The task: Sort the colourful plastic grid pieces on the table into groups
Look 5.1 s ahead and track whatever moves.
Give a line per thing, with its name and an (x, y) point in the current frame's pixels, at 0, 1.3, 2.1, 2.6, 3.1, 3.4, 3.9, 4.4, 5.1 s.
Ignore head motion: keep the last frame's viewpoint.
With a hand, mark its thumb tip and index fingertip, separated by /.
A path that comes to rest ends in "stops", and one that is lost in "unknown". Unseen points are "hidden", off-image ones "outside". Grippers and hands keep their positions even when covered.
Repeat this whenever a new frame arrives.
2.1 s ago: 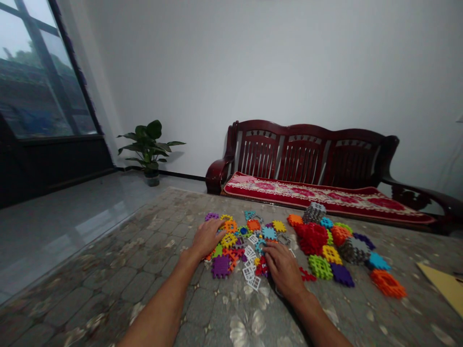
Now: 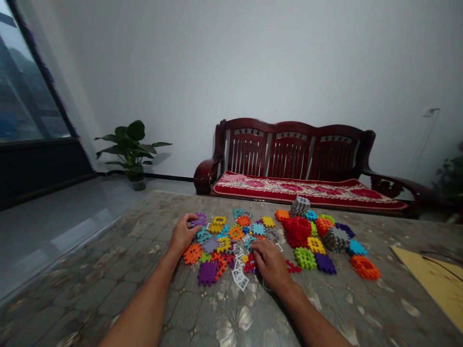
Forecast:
purple square piece: (208, 273) (208, 273) (204, 285) (200, 264) hidden hidden hidden hidden hidden
purple gear piece: hidden hidden hidden hidden hidden (251, 248) (260, 243) hidden hidden
red plastic grid piece: (250, 264) (250, 264) (255, 252) (266, 238) (262, 238) (262, 238) hidden hidden hidden
left hand: (200, 225)/(197, 219) (212, 237)/(218, 227) (216, 271)/(225, 258) (206, 249)/(212, 246) (214, 237)/(217, 229) (227, 256)/(228, 243) (225, 243)/(228, 244) (227, 229)/(223, 228) (215, 234)/(220, 229)
right hand: (257, 251)/(249, 250) (256, 251)/(249, 248) (253, 256)/(254, 240) (264, 240)/(265, 229) (255, 264)/(250, 250) (258, 251)/(252, 245) (269, 239)/(265, 227) (267, 248)/(259, 234) (267, 250)/(257, 237)

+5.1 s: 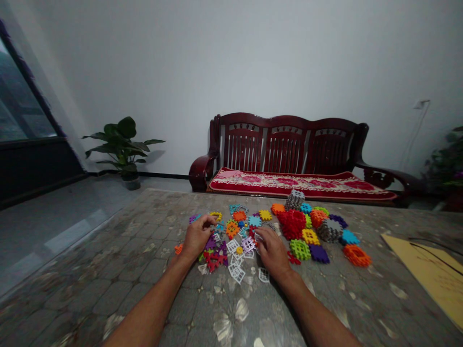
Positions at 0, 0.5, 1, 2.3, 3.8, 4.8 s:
left hand: (211, 230)/(216, 225) (211, 232)/(216, 227) (214, 233)/(222, 231) (234, 249)/(237, 242) (229, 254)/(232, 246) (228, 251)/(233, 246)
right hand: (263, 243)/(253, 232) (262, 244)/(253, 234) (261, 243)/(252, 235) (258, 247)/(248, 235) (250, 254)/(251, 247) (251, 256)/(249, 249)

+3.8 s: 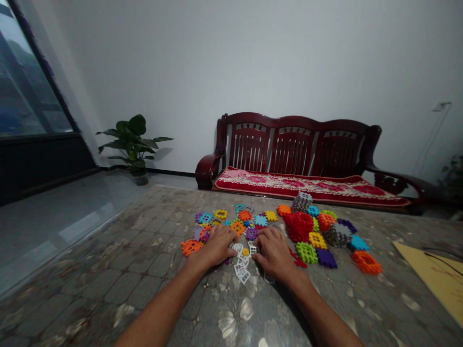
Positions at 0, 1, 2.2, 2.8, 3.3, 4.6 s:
left hand: (234, 253)/(237, 245) (233, 249)/(237, 245) (234, 245)/(238, 244) (236, 257)/(244, 247) (237, 259)/(241, 251) (236, 244)/(240, 241)
right hand: (255, 254)/(256, 247) (255, 256)/(254, 249) (253, 252)/(247, 242) (253, 261)/(248, 248) (251, 261)/(246, 252) (249, 262)/(248, 256)

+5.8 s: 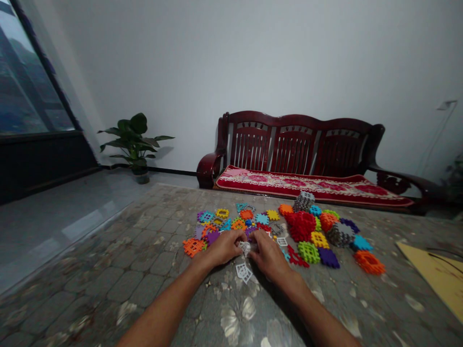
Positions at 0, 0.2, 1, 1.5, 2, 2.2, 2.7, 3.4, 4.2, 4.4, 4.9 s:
stack of white grid pieces: (245, 248) (244, 247) (247, 246) (246, 244) (245, 243) (245, 242) (247, 241) (243, 242) (266, 241) (305, 238) (346, 255)
left hand: (239, 252)/(245, 247) (238, 251)/(245, 246) (241, 254)/(247, 248) (244, 248)/(247, 245) (246, 247)/(248, 248) (245, 247)/(246, 240) (245, 247)/(250, 231) (248, 248)/(247, 232) (241, 220)/(241, 219) (222, 209)/(221, 205) (185, 214)/(184, 206)
right hand: (255, 252)/(249, 245) (254, 253)/(249, 247) (252, 250)/(249, 249) (251, 249)/(247, 246) (252, 248)/(244, 241) (252, 249)/(243, 239) (253, 248)/(244, 233) (249, 255)/(243, 230) (266, 248)/(261, 227) (304, 244)/(300, 227) (351, 262)/(344, 243)

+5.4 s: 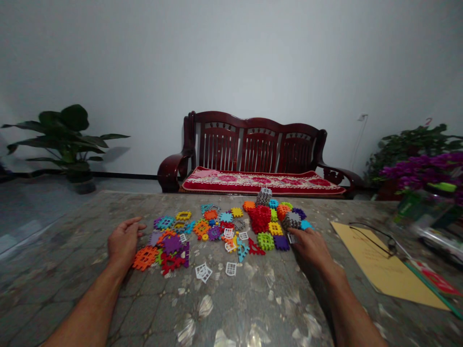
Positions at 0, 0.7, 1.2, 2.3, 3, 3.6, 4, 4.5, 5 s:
left hand: (141, 225)/(142, 220) (143, 226)/(145, 221) (143, 226)/(146, 221) (141, 226)/(144, 221) (143, 229)/(147, 225) (150, 229)/(155, 226) stops
right hand: (298, 243)/(289, 229) (302, 245)/(294, 232) (303, 242)/(294, 231) (269, 240)/(264, 238) (229, 249)/(227, 244) (229, 246)/(227, 247) (229, 232)/(226, 228) (223, 241)/(224, 226) (224, 241)/(222, 229)

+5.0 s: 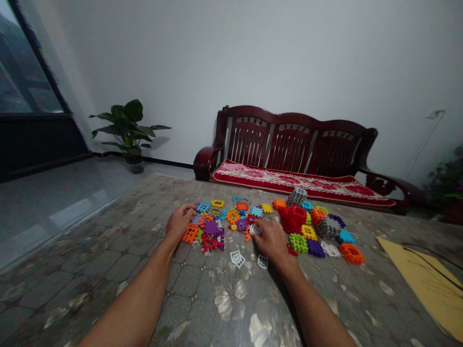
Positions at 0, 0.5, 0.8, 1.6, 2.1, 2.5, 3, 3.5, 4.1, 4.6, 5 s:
white square grid piece: (255, 229) (255, 230) (247, 240) (238, 256) (239, 258) (239, 257) (244, 255) (239, 244) (234, 246) stops
right hand: (255, 234)/(253, 222) (258, 234)/(254, 223) (251, 246)/(244, 229) (244, 266)/(231, 242) (245, 266)/(237, 255) (246, 268)/(239, 257) (250, 264)/(244, 261) (241, 248)/(233, 240) (238, 249)/(230, 242) (236, 255)/(229, 243) (237, 254)/(233, 246)

